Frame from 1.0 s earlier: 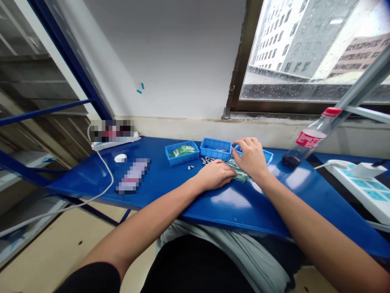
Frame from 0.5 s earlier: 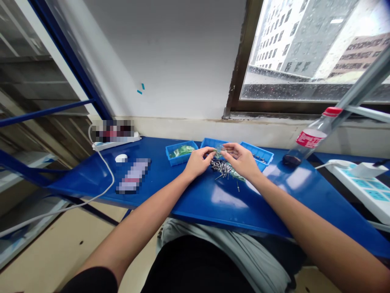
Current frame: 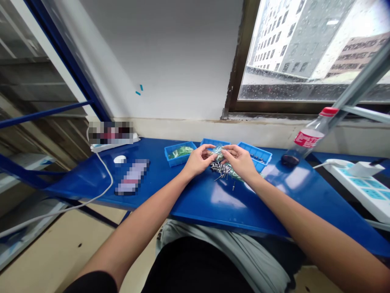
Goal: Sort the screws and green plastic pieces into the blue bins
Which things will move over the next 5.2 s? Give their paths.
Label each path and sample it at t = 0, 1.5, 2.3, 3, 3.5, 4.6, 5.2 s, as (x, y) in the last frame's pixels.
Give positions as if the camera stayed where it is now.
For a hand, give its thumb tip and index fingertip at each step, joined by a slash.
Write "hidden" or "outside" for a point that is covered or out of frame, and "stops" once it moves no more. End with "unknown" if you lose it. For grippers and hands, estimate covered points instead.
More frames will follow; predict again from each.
small green plastic bag: (218, 154) (215, 151) (209, 151) hidden hidden hidden hidden
left hand: (218, 156)/(216, 149) (217, 154)/(220, 153) (214, 154)/(216, 149) (194, 147)/(195, 149) (215, 158)/(220, 158) (213, 160)/(219, 156) (216, 158)/(217, 161)
right hand: (221, 151)/(223, 150) (221, 151)/(224, 147) (215, 160)/(215, 153) (213, 171)/(211, 172) (216, 170)/(214, 173) (218, 159)/(217, 158) (218, 161)/(217, 158)

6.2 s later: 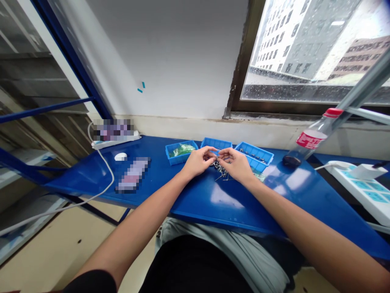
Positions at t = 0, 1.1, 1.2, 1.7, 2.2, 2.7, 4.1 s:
left hand: (215, 160)/(218, 152) (212, 151)/(208, 143) (210, 151)/(209, 143) (215, 157)/(214, 148) (217, 161)/(219, 152) (215, 168)/(219, 165) (217, 158)/(218, 151)
right hand: (217, 159)/(219, 155) (218, 156)/(218, 153) (218, 156)/(218, 153) (216, 157)/(218, 154) (224, 153)/(222, 154) (232, 150)/(231, 148) (219, 159)/(214, 156)

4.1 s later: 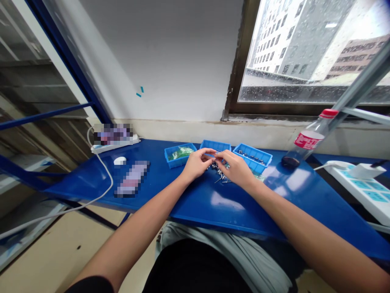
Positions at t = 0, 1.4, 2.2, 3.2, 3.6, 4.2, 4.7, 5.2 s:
left hand: (216, 160)/(217, 153) (216, 159)/(217, 157) (216, 159)/(213, 158) (216, 159)/(217, 159) (217, 160)/(217, 158) (217, 159)/(213, 151) (217, 158)/(214, 150) (223, 171)/(225, 167)
right hand: (218, 162)/(213, 158) (218, 158)/(218, 157) (217, 158)/(216, 156) (218, 159)/(218, 158) (217, 159)/(218, 157) (217, 159)/(220, 154) (217, 159)/(220, 153) (234, 151)/(229, 148)

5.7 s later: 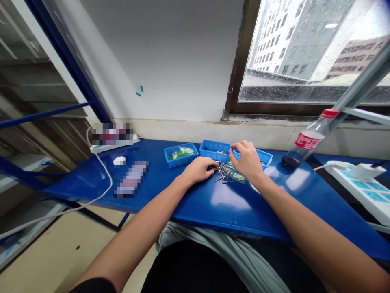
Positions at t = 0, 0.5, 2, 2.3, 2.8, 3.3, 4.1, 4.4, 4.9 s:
left hand: (214, 170)/(220, 169) (211, 166)/(217, 166) (216, 161)/(219, 159) (214, 163)/(218, 159) (217, 159)/(217, 161) (216, 162)/(218, 160) (219, 160)/(219, 162) (215, 162)/(218, 159) (216, 160)/(218, 157)
right hand: (231, 151)/(230, 149) (224, 157)/(222, 148) (219, 159)/(217, 158) stops

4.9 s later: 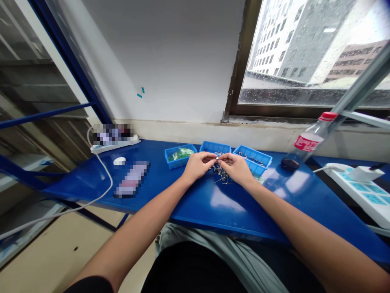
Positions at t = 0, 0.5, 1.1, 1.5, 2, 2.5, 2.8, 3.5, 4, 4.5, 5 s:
left hand: (216, 161)/(218, 159) (215, 158)/(211, 152) (212, 155)/(207, 147) (213, 157)/(210, 148) (216, 163)/(220, 154) (215, 170)/(220, 170) (210, 168)/(218, 168) (208, 162)/(217, 160) (218, 161)/(218, 153) (220, 159)/(221, 153) (218, 163)/(219, 156)
right hand: (218, 162)/(218, 161) (217, 161)/(216, 161) (217, 161)/(216, 162) (217, 159)/(219, 161) (220, 160)/(221, 160) (237, 153)/(237, 152) (222, 160)/(220, 155) (218, 164)/(216, 158) (218, 163)/(216, 155) (221, 163)/(219, 160) (220, 162)/(218, 161)

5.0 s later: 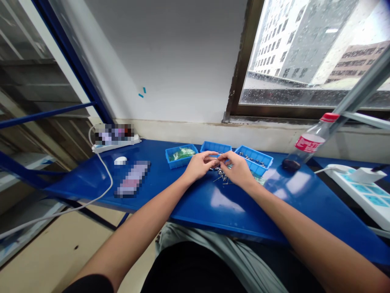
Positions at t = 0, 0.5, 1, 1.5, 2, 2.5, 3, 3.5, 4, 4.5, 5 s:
left hand: (218, 163)/(220, 156) (214, 167)/(221, 157) (221, 163)/(222, 158) (215, 164)/(220, 161) (217, 164)/(219, 157) (217, 158)/(215, 151) (216, 156)/(211, 146) (214, 154)/(208, 141) (215, 159)/(214, 145) (215, 161)/(216, 146) (216, 171)/(217, 164)
right hand: (221, 162)/(218, 161) (220, 165)/(218, 163) (223, 164)/(220, 160) (221, 163)/(218, 160) (220, 163)/(220, 158) (219, 159)/(220, 155) (219, 159)/(220, 156) (219, 159)/(219, 156) (218, 159)/(219, 157) (221, 156)/(223, 154) (226, 152)/(226, 151)

